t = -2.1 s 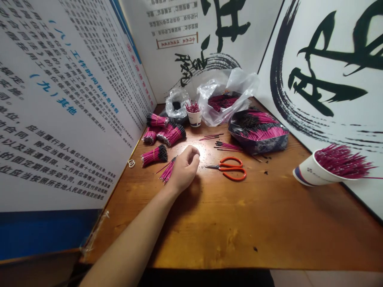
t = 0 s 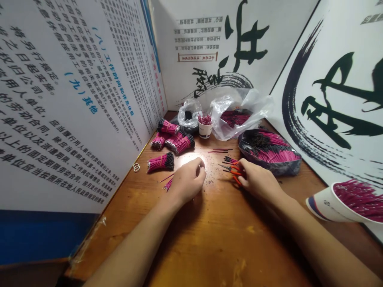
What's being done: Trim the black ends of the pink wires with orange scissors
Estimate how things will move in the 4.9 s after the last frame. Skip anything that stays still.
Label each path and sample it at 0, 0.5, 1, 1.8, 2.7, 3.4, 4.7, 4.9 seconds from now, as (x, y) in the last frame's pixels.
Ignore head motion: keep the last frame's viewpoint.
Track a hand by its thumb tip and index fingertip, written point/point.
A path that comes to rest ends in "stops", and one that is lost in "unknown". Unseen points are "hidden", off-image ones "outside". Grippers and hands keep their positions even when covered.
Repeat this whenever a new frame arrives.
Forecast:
orange-handled scissors: (235, 172) (239, 172) (230, 180) stops
left hand: (202, 169)/(204, 173) (218, 174)/(214, 175) (212, 175)/(213, 180) (215, 170)/(214, 176) (212, 167)/(213, 170) stops
right hand: (240, 175)/(239, 173) (229, 172)/(235, 173) (222, 183)/(225, 180) (230, 184)/(230, 180) (229, 187)/(230, 183) (230, 186)/(229, 183) (230, 186)/(228, 183) (232, 184)/(229, 179)

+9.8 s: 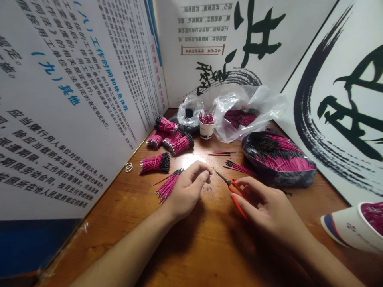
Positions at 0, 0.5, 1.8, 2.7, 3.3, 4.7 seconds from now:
orange-handled scissors: (234, 190) (239, 186) (242, 184) (236, 190) (233, 191) (233, 192)
pink wire with black tip: (208, 172) (193, 170) hidden hidden hidden hidden
pink wire with black tip: hidden hidden (219, 176) (206, 174) stops
left hand: (209, 172)/(211, 176) (200, 166)/(201, 173) (212, 180)/(211, 180) (211, 173)/(211, 176) stops
right hand: (233, 195)/(232, 190) (238, 188)/(237, 184) (239, 189)/(238, 187) (235, 195)/(233, 190) (231, 197)/(230, 193) (233, 198)/(231, 196)

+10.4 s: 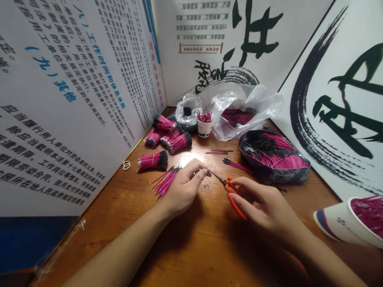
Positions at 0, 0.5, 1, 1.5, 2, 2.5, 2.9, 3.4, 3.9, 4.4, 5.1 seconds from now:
orange-handled scissors: (230, 190) (231, 188) (231, 186) (232, 186) (230, 189) (230, 189) (229, 187) (231, 187) (240, 176) (245, 172) (243, 173)
left hand: (209, 169)/(209, 177) (206, 168)/(209, 178) (205, 167)/(208, 175) (206, 169)/(209, 177) (206, 169)/(210, 177) (206, 169)/(208, 176) (207, 168)/(209, 177) (207, 169)/(209, 178) (204, 168)/(204, 175) (181, 167)/(182, 169) (203, 179)/(206, 182)
right hand: (231, 196)/(227, 191) (232, 195)/(230, 191) (231, 194)/(230, 183) (234, 192)/(230, 183) (231, 194)/(226, 188) (231, 193)/(227, 186) (230, 194)/(226, 187) (233, 192)/(227, 184) (238, 180)/(240, 185) (245, 177)/(247, 176) (246, 180)/(246, 177)

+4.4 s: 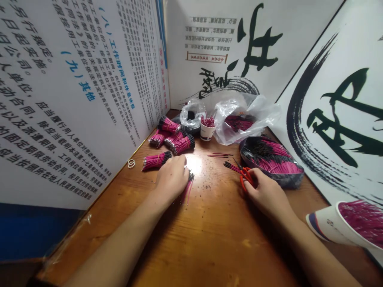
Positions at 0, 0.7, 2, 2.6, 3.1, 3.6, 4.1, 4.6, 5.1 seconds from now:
orange-handled scissors: (244, 175) (243, 176) (232, 186) stops
left hand: (184, 167)/(186, 169) (206, 179)/(210, 182) (214, 172)/(213, 174) stops
right hand: (244, 180)/(246, 179) (245, 182)/(245, 179) (232, 191)/(229, 185) (229, 193)/(227, 187) (230, 192)/(227, 189) (232, 192)/(228, 187) stops

